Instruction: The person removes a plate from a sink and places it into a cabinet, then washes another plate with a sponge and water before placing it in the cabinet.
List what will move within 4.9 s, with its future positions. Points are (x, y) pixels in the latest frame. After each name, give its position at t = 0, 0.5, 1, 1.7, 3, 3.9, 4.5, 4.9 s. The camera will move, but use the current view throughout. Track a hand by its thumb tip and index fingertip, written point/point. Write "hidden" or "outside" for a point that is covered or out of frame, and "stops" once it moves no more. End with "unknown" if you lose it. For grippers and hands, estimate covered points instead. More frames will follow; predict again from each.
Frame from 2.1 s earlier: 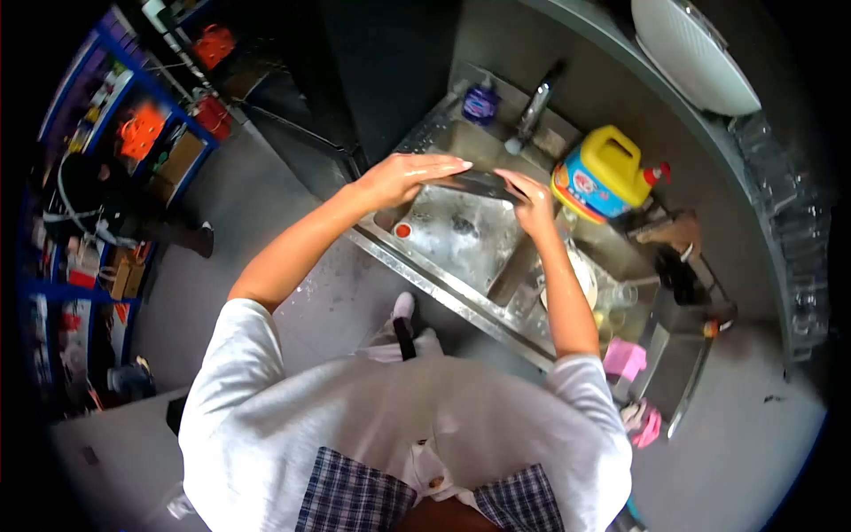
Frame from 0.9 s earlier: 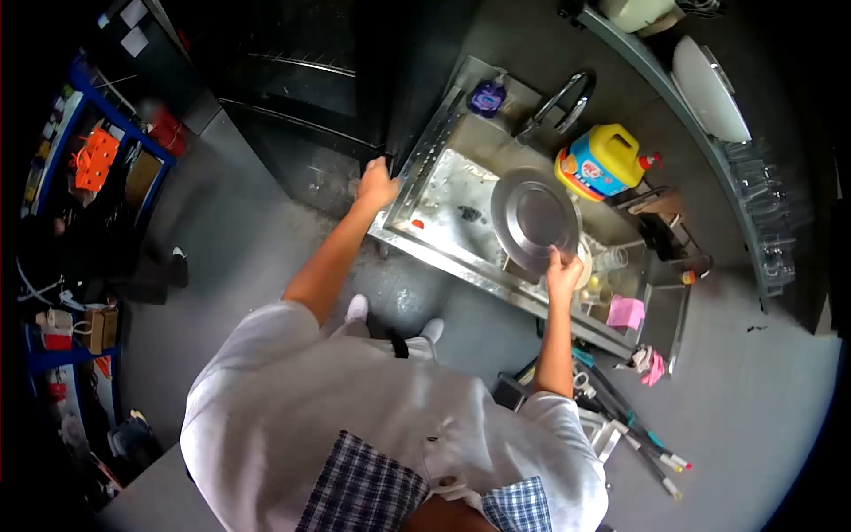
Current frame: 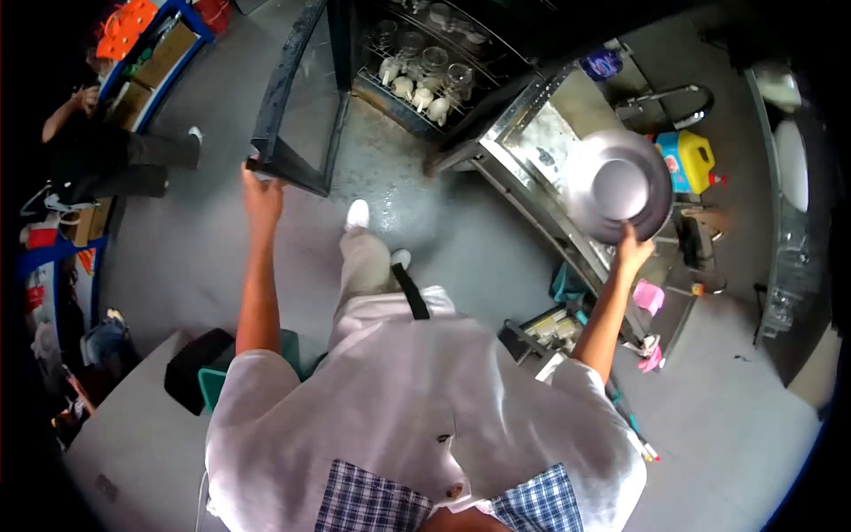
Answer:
round metal plate: (617, 188) (414, 128) (439, 101) (477, 88) (475, 69) (493, 45) hidden hidden
black glass cabinet door: (303, 100) (298, 75) stops
left hand: (274, 183)/(253, 163) (376, 140)/(373, 144) (407, 109)/(410, 100) (494, 62)/(496, 51) (469, 29)/(471, 31) (475, 37)/(473, 33) (478, 52)/(480, 45) (493, 62)/(496, 58)
right hand: (624, 221)/(633, 218) (426, 140)/(429, 142) (427, 123)/(444, 110) (472, 106)/(496, 95) (475, 83)/(497, 77) (525, 36)/(534, 36) (540, 28)/(556, 27) (491, 67)/(506, 62)

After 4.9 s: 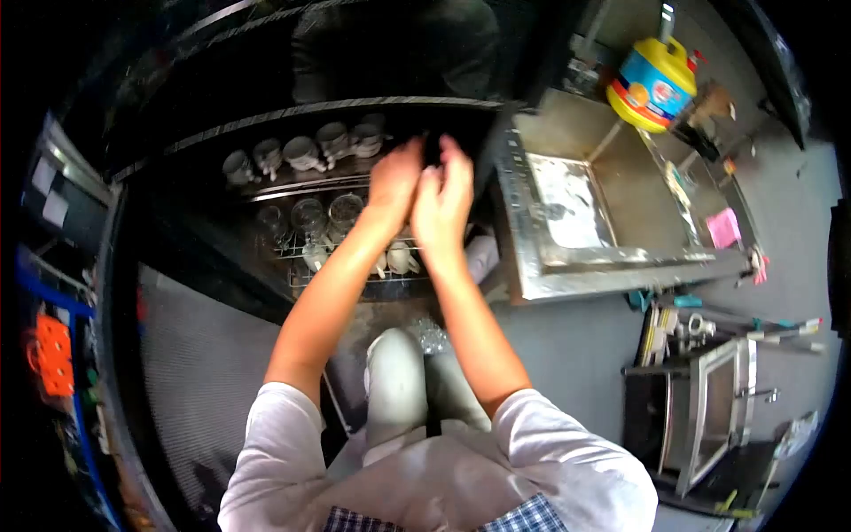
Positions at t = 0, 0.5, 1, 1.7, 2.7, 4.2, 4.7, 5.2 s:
black glass cabinet door: (199, 366) (199, 366) (240, 386) (416, 162) (556, 40) stops
green and yellow sponge: hidden (692, 178) (692, 178) (685, 174) (664, 212) (685, 181) (699, 183) (699, 183)
white plate with lettered rim: hidden hidden hidden hidden (650, 194) (515, 229) (487, 203) (497, 211)
steel wool scrubber: hidden (556, 211) (556, 211) (556, 211) (556, 211) (556, 211) (556, 211) (594, 186)
left hand: (419, 159)/(417, 150) (358, 264)/(344, 247) (184, 504)/(146, 495) (497, 176)/(454, 250) (467, 264)/(443, 246) (590, 138)/(592, 146) (567, 114)/(566, 125) (577, 121)/(575, 135)
right hand: (432, 169)/(445, 141) (691, 277)/(667, 236) (687, 165)/(669, 156) (689, 188)/(692, 170) (657, 208)/(661, 220) (681, 192)/(694, 179) (592, 205)/(589, 191) (600, 180)/(603, 180)

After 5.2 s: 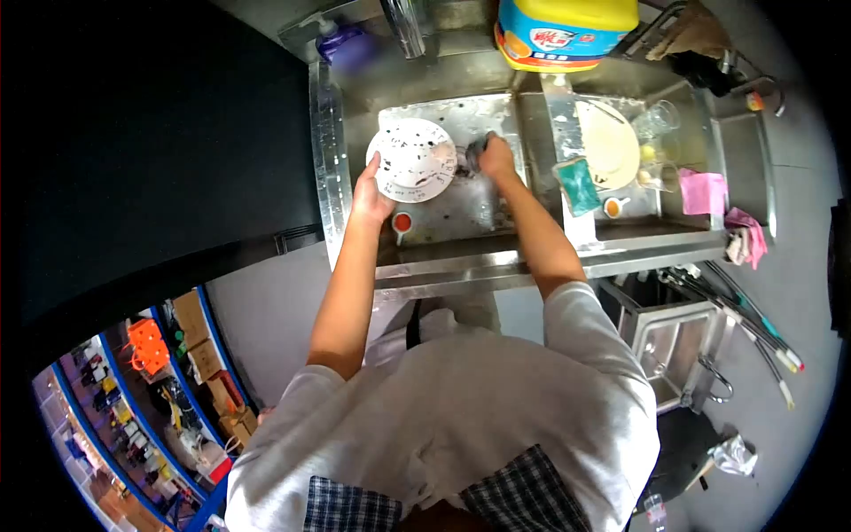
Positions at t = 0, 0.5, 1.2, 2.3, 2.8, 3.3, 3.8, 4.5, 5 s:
white plate with lettered rim: (411, 160) (442, 145) (464, 156) (473, 152) (473, 140) (476, 129) (468, 136) (466, 123) (466, 106)
steel wool scrubber: (477, 150) (431, 152) (469, 125) (468, 117) (473, 135) (438, 125) (485, 134) (443, 199) (443, 199)
left hand: (377, 152)/(396, 148) (406, 137)/(415, 137) (425, 138)/(433, 147) (427, 136)/(433, 145) (417, 126)/(428, 135) (417, 127)/(425, 129) (422, 138)/(432, 135) (439, 149)/(438, 140) (466, 109)/(484, 114)
right hand: (478, 147)/(488, 143) (436, 159)/(440, 134) (473, 132)/(476, 121) (471, 124)/(475, 115) (470, 138)/(473, 125) (436, 139)/(429, 115) (485, 153)/(486, 125) (523, 131)/(500, 130) (498, 143)/(490, 117)

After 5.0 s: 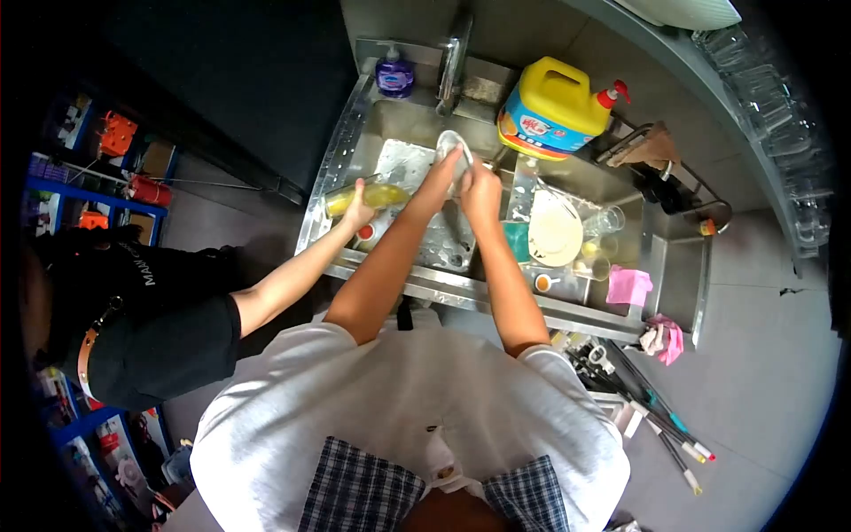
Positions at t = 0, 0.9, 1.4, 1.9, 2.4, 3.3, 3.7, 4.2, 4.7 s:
white plate with lettered rim: (455, 162) (432, 150) (436, 164) (429, 171) (436, 170) (436, 157) (425, 164) (409, 159) (374, 160)
left hand: (457, 147)/(467, 157) (414, 142)/(420, 144) (418, 154)/(424, 153) (404, 150)/(409, 152) (435, 167)/(436, 146) (420, 145)/(421, 144) (410, 152)/(408, 148) (395, 156)/(392, 148) (360, 153)/(360, 153)
right hand: (468, 175)/(469, 158) (447, 105)/(440, 102) (432, 153)/(439, 132) (450, 154)/(447, 151) (458, 164)/(455, 159) (457, 160)/(457, 153) (466, 141)/(473, 135) (444, 106)/(440, 100) (406, 196)/(416, 187)

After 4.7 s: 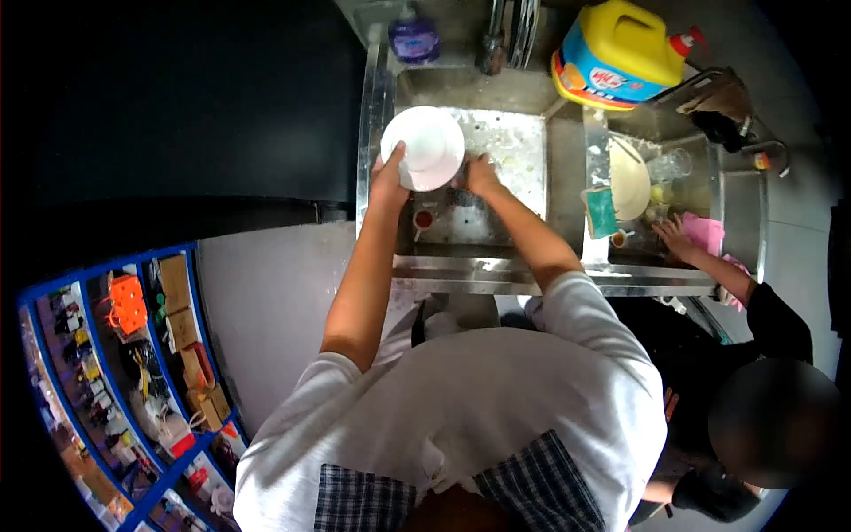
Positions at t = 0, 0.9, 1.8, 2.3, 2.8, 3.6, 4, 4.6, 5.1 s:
white plate with lettered rim: (423, 148) (469, 153) (510, 152) (512, 137) (514, 142) (522, 160) (496, 158) (497, 159) (510, 177)
steel wool scrubber: (464, 186) (501, 123) (554, 119) (559, 123) (566, 137) (544, 131) (510, 164) (512, 150) (479, 150)
left hand: (404, 145)/(401, 142) (460, 145)/(451, 137) (491, 139)/(492, 140) (504, 138)/(493, 123) (505, 141)/(495, 132) (498, 150)/(503, 145) (462, 156)/(470, 146) (474, 129)/(488, 128) (464, 149)/(495, 129)
right hand: (462, 174)/(469, 159) (493, 119)/(501, 118) (536, 127)/(535, 114) (541, 132)/(545, 107) (544, 149)/(545, 127) (537, 137)/(544, 102) (511, 165)/(509, 133) (499, 159)/(504, 142) (474, 161)/(475, 143)

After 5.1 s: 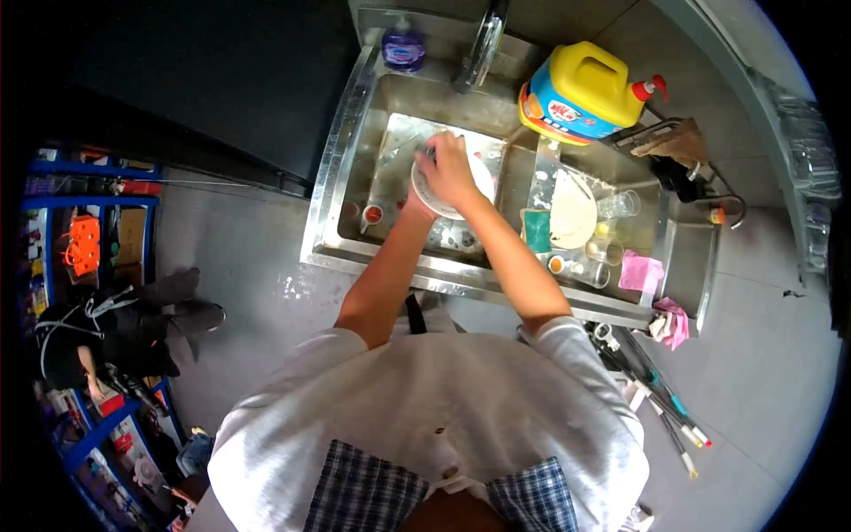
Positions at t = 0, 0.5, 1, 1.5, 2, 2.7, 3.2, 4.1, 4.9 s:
white plate with lettered rim: (453, 181) (451, 178) (456, 180) (462, 169) (462, 171) (456, 155) (446, 154) (411, 145) (437, 134)
steel wool scrubber: (428, 150) (450, 167) (429, 144) (431, 135) (484, 142) (397, 155) (407, 183) (456, 182) (456, 182)
left hand: (419, 150)/(449, 137) (425, 149)/(456, 149) (421, 150)/(450, 141) (421, 140)/(449, 125) (435, 135)/(467, 131) (420, 138)/(450, 134) (419, 133)/(444, 128) (367, 120)/(409, 117) (422, 129)/(422, 122)
right hand: (422, 160)/(428, 146) (447, 175)/(450, 165) (424, 154)/(429, 140) (422, 147)/(430, 137) (479, 152)/(488, 142) (411, 175)/(414, 158) (421, 203)/(422, 187) (457, 145)/(447, 139) (461, 104)/(460, 95)

